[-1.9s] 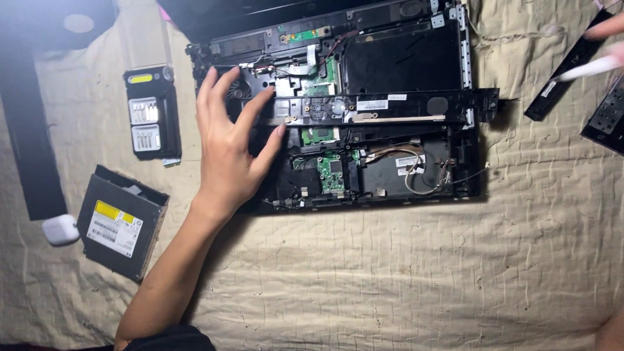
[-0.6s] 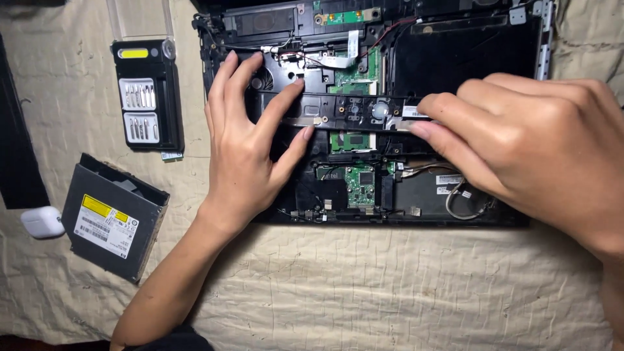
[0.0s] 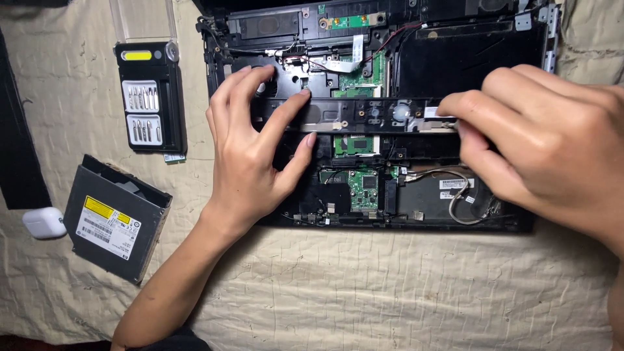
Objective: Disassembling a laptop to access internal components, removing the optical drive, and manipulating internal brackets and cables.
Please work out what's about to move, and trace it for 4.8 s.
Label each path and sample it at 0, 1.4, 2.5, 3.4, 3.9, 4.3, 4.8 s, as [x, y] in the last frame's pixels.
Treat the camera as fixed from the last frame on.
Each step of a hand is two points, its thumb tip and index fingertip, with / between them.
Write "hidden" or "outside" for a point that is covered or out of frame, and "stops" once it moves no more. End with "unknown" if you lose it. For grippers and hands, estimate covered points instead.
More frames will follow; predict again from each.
long black plastic cover strip: [436, 115] [465, 108] [464, 107] [466, 110] [468, 113] stops
white pen-style screwdriver: hidden hidden [496, 110] [477, 121] [477, 118] [471, 124] [489, 119]
left hand: [311, 131]/[305, 96] [350, 183]/[363, 135] [337, 168]/[356, 134] [343, 171]/[358, 134] [344, 171]/[358, 136] [344, 174]/[357, 138] [345, 171]/[362, 134]
right hand: [461, 110]/[446, 109] [465, 90]/[446, 91] [450, 85]/[436, 69] [430, 100]/[431, 91] [434, 107]/[435, 88] [444, 114]/[421, 85] [451, 114]/[428, 58]

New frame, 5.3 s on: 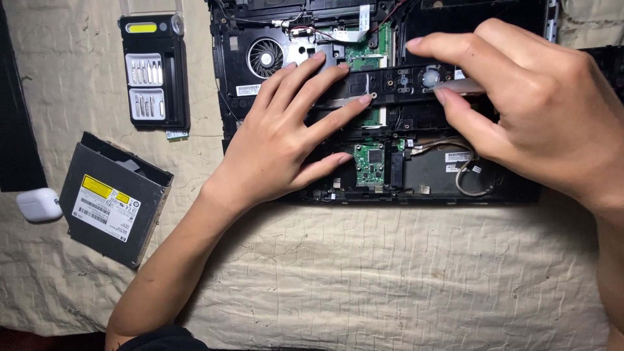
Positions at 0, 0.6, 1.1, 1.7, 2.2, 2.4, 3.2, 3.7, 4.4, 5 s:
white pen-style screwdriver: [475, 87] [463, 90] [468, 79] [475, 75] [444, 69] [443, 69] [439, 67] [437, 65] [431, 69] [457, 57]
left hand: [355, 155]/[367, 98] [354, 155]/[365, 101] [355, 152]/[366, 97] [355, 152]/[367, 98] [354, 156]/[368, 100] [362, 185]/[374, 91] [378, 151]/[378, 89] [364, 134]/[374, 86] [365, 137]/[376, 89] [366, 137]/[379, 89]
right hand: [444, 79]/[418, 45] [423, 82]/[411, 59] [432, 70]/[420, 47] [432, 67]/[426, 46] [420, 83]/[399, 55] [417, 78]/[394, 59] [413, 75]/[392, 49] [408, 78]/[387, 49] [402, 78]/[404, 53] [411, 65]/[408, 51]

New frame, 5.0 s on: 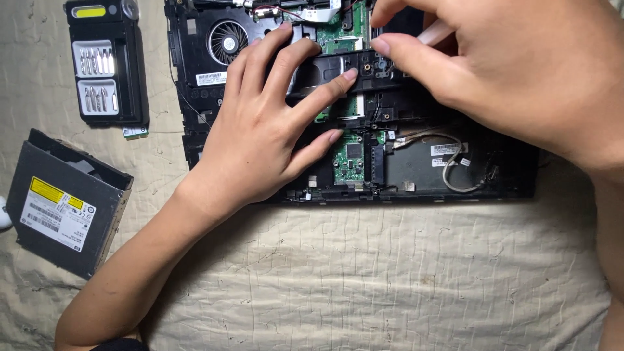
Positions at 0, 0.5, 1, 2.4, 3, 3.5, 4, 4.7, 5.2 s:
long black plastic cover strip: [439, 60] [439, 58] [440, 58] [443, 52] [443, 52] [443, 52] [443, 52] [404, 52] [399, 51]
white pen-style screwdriver: [436, 33] [418, 38] hidden [437, 19] [435, 17] [433, 16] [429, 25] [426, 20] [420, 24]
right hand: [385, 44]/[382, 29] [388, 49]/[372, 33] [377, 33]/[381, 17] [387, 32]/[386, 16] [387, 32]/[390, 24] [384, 31]/[386, 28] [391, 50]/[386, 22] [375, 30]/[376, 7] [371, 35]/[379, 6]

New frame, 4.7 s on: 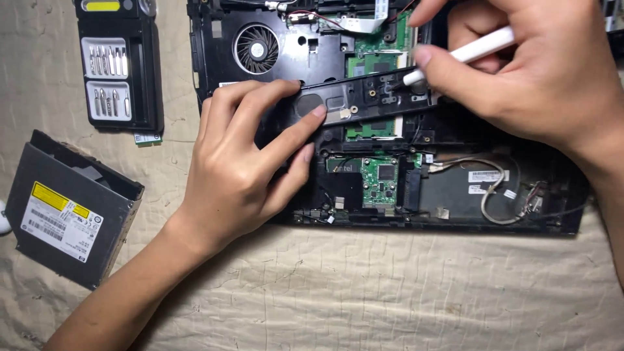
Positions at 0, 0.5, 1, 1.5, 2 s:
white pen-style screwdriver: [478, 49] [469, 51] [484, 34] [480, 36] [434, 59]
left hand: [309, 142]/[318, 111] [308, 140]/[312, 110] [307, 137]/[312, 109] [303, 141]/[313, 112] [315, 154]/[337, 113]
right hand: [417, 54]/[422, 29] [411, 58]/[424, 28] [439, 19]/[446, 9] [429, 20]/[440, 12] [387, 49]/[373, 23]

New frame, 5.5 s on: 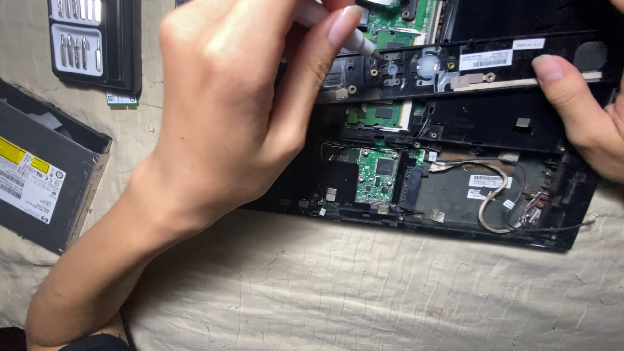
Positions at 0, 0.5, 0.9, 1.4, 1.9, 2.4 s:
white pen-style screwdriver: [317, 18] [326, 32] [333, 43] hidden hidden hidden

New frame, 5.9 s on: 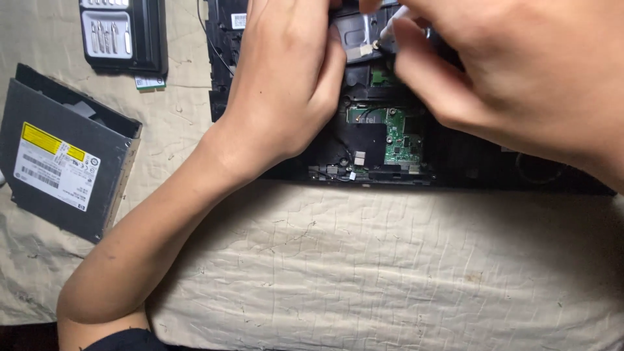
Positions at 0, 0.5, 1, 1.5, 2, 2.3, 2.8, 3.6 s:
long black plastic cover strip: [478, 18] [468, 10] [461, 11] [462, 9] outside outside outside outside
white pen-style screwdriver: hidden [432, 18] [427, 15] [422, 13] [415, 10] [406, 0] [404, 8] hidden
left hand: [327, 33]/[332, 18] [353, 26]/outside [355, 23]/outside [346, 27]/outside [316, 25]/[319, 4] [302, 41]/outside [288, 54]/outside [295, 17]/outside

